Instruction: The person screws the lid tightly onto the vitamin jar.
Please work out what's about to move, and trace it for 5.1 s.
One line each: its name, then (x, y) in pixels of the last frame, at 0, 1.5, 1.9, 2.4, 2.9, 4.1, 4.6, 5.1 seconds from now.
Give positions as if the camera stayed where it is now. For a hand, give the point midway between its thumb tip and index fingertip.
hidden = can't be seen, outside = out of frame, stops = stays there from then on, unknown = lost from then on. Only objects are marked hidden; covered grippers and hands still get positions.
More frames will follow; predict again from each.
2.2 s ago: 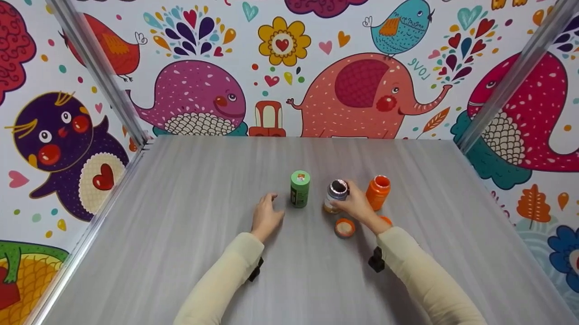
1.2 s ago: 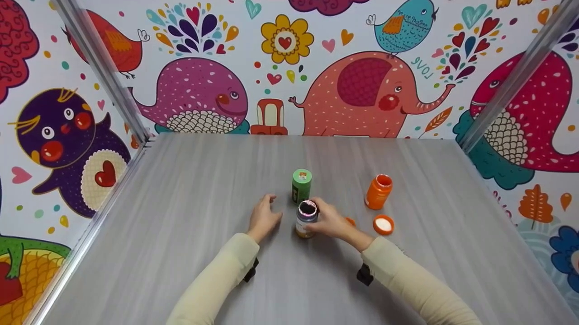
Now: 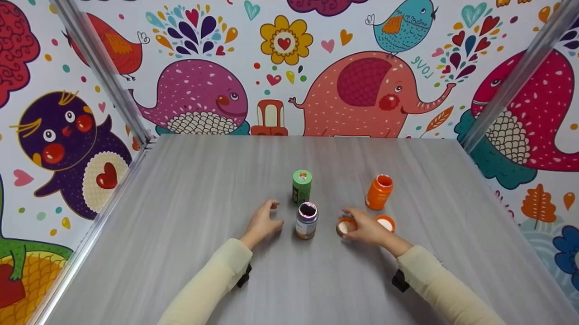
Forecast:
gray lid with orange inside: (346, 227) (346, 226) (344, 224) (331, 210) (326, 204) (309, 198) stops
left hand: (280, 216) (309, 224) (309, 224) (309, 224) (308, 220) (310, 214) stops
right hand: (342, 227) (346, 232) (344, 229) (331, 216) (324, 209) (305, 207) stops

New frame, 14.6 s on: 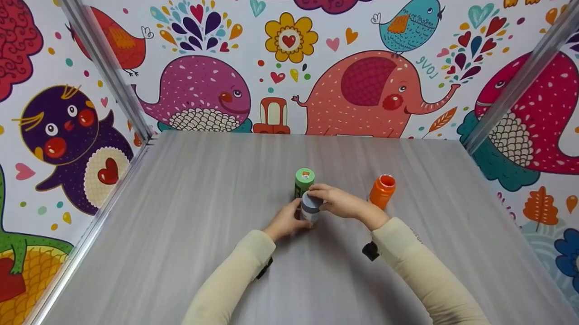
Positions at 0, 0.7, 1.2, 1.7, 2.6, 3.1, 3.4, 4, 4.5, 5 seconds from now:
white-labeled vitamin jar: (309, 214) (309, 214) (309, 214) (310, 214) (334, 194) stops
gray lid with orange inside: (312, 200) (312, 200) (312, 200) (312, 201) (338, 180) stops
left hand: (310, 216) (311, 217) (311, 217) (311, 216) (299, 217) (299, 217) (298, 217) (289, 215) stops
right hand: (314, 205) (309, 207) (311, 205) (311, 205) (336, 185) (337, 182) (342, 181) (383, 183) (385, 192) (381, 193)

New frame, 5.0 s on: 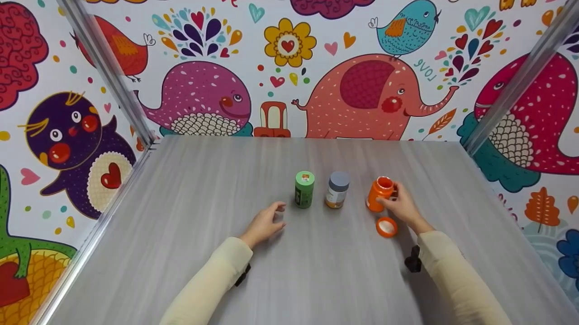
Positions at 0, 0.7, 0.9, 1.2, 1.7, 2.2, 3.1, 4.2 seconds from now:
orange vitamin jar: (380, 194) (354, 212) (350, 215) stops
left hand: (286, 218) (290, 220) (292, 221) (293, 221) (298, 223) (307, 227) (322, 228) (347, 223)
right hand: (381, 195) (356, 212) (351, 217) (348, 220) (348, 218) (371, 222) (385, 231) (385, 231)

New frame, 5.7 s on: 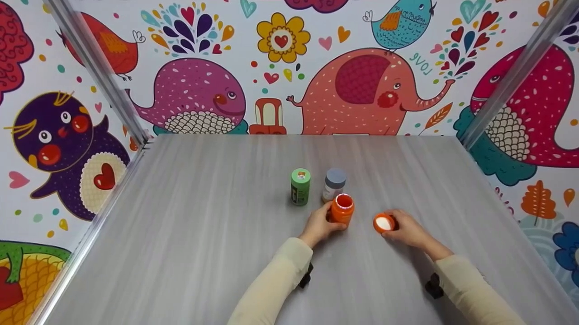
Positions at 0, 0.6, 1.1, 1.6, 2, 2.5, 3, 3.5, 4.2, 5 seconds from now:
orange lid: (384, 223) (378, 212) (369, 202) (364, 202) (360, 200) (351, 197) (346, 197) (344, 199) stops
right hand: (382, 227) (377, 216) (368, 209) (361, 207) (357, 204) (348, 201) (343, 204) (341, 206) stops

